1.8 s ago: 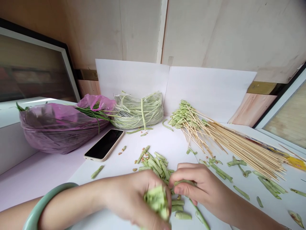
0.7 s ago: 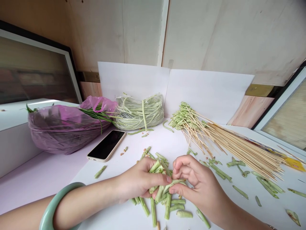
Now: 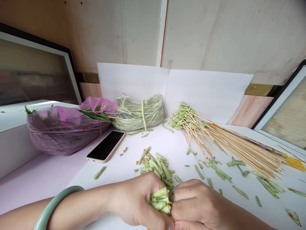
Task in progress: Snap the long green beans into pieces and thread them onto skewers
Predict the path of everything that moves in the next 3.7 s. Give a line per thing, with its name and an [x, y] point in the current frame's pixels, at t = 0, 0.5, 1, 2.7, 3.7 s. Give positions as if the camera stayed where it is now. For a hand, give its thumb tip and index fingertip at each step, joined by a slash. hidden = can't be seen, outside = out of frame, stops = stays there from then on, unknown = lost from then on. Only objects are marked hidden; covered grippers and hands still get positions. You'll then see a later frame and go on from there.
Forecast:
handful of snapped bean pieces: [161, 199] [161, 215] [157, 176] hidden hidden
left hand: outside/[152, 217] [173, 229]/[161, 226] [165, 184]/[165, 185] [139, 140]/[137, 137] [149, 141]/[139, 144]
right hand: [170, 219]/outside [175, 210]/[184, 215] [178, 158]/[181, 164] unknown

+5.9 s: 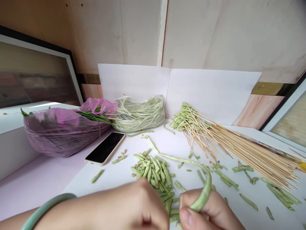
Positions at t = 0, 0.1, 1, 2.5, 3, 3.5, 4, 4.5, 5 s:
long green bean: hidden hidden [183, 169] [188, 176] [183, 193] [184, 198] [182, 174] [176, 164] [179, 192]
handful of snapped bean pieces: hidden hidden hidden hidden hidden hidden outside [156, 180] [154, 189]
left hand: outside/[141, 229] [159, 164]/[146, 175] [170, 179]/[166, 189] outside [170, 173]/[168, 196] [180, 202]/[161, 207] outside [163, 154]/[164, 184] [174, 191]/[165, 197]

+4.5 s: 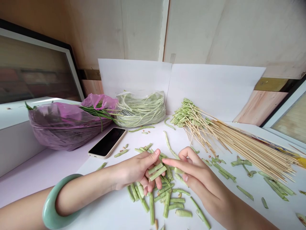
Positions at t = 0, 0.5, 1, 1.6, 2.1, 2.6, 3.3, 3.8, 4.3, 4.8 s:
long green bean: [176, 156] [178, 181] [175, 163] [192, 167] [193, 171] [178, 182] [181, 181] [193, 171] [187, 172] [180, 172]
handful of snapped bean pieces: [157, 171] [154, 179] [159, 181] [160, 193] [151, 225] [155, 167] [159, 180] [160, 200] [153, 219] [155, 171]
left hand: [163, 147]/[164, 175] [174, 181]/[165, 186] [177, 193]/[163, 197] [183, 216]/[163, 212] outside [164, 149]/[161, 173] [182, 189]/[166, 193] [173, 223]/[154, 216] outside/[147, 225] [167, 156]/[164, 174]
right hand: [182, 170]/[163, 163] [172, 185]/[170, 179] [166, 191]/[172, 186] [171, 201]/[189, 220] [173, 214]/[205, 223] [181, 182]/[164, 180] [172, 187]/[172, 180] [165, 212]/[185, 229] unknown

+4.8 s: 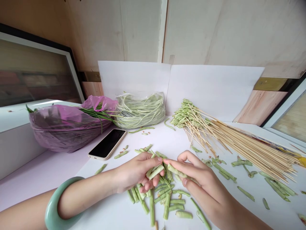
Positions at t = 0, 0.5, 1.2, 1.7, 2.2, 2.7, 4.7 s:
long green bean: [180, 173] [181, 183] [180, 196] [186, 227] [206, 170] [173, 170] hidden
handful of snapped bean pieces: [155, 172] [158, 175] [158, 183] [158, 208] [157, 199] [151, 164] hidden
left hand: [167, 157]/[164, 175] [176, 178]/[166, 191] [179, 201]/[163, 203] outside/[159, 229] [160, 206]/[151, 200] [168, 159]/[162, 173] outside
right hand: [182, 175]/[163, 166] [175, 183]/[166, 169] [168, 198]/[183, 213] unknown

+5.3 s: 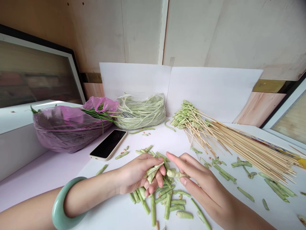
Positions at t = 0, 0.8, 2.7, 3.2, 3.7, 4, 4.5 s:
long green bean: [176, 174] [181, 183] [191, 225] [190, 228] outside [191, 208] [176, 168]
handful of snapped bean pieces: [153, 172] [160, 190] [160, 219] [155, 226] [157, 226] [154, 216] [151, 170]
left hand: [167, 158]/[165, 175] [181, 184]/[170, 195] outside outside outside outside/[145, 216] [168, 160]/[164, 175]
right hand: [182, 176]/[164, 159] [175, 185]/[173, 175] outside outside unknown

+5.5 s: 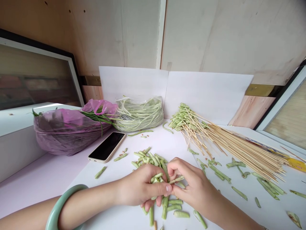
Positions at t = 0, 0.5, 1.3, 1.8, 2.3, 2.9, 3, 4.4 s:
long green bean: [176, 180] [177, 178] [178, 175] [177, 164] [188, 153] [187, 154] [187, 153] hidden
handful of snapped bean pieces: [157, 182] [156, 184] [151, 181] [151, 169] [147, 148] [152, 163] [153, 163] hidden
left hand: [175, 185]/[166, 191] [164, 199]/[162, 204] [167, 181]/[165, 193] [163, 157]/[164, 169] [155, 153]/[155, 148] [163, 186]/[163, 151] [163, 187]/[163, 151] unknown
right hand: [172, 184]/[172, 180] [168, 196]/[180, 210] [173, 179]/[166, 181] [177, 165]/[169, 163] [187, 152]/[182, 152] [186, 153]/[181, 154] [186, 152]/[181, 153] [144, 100]/[144, 99]

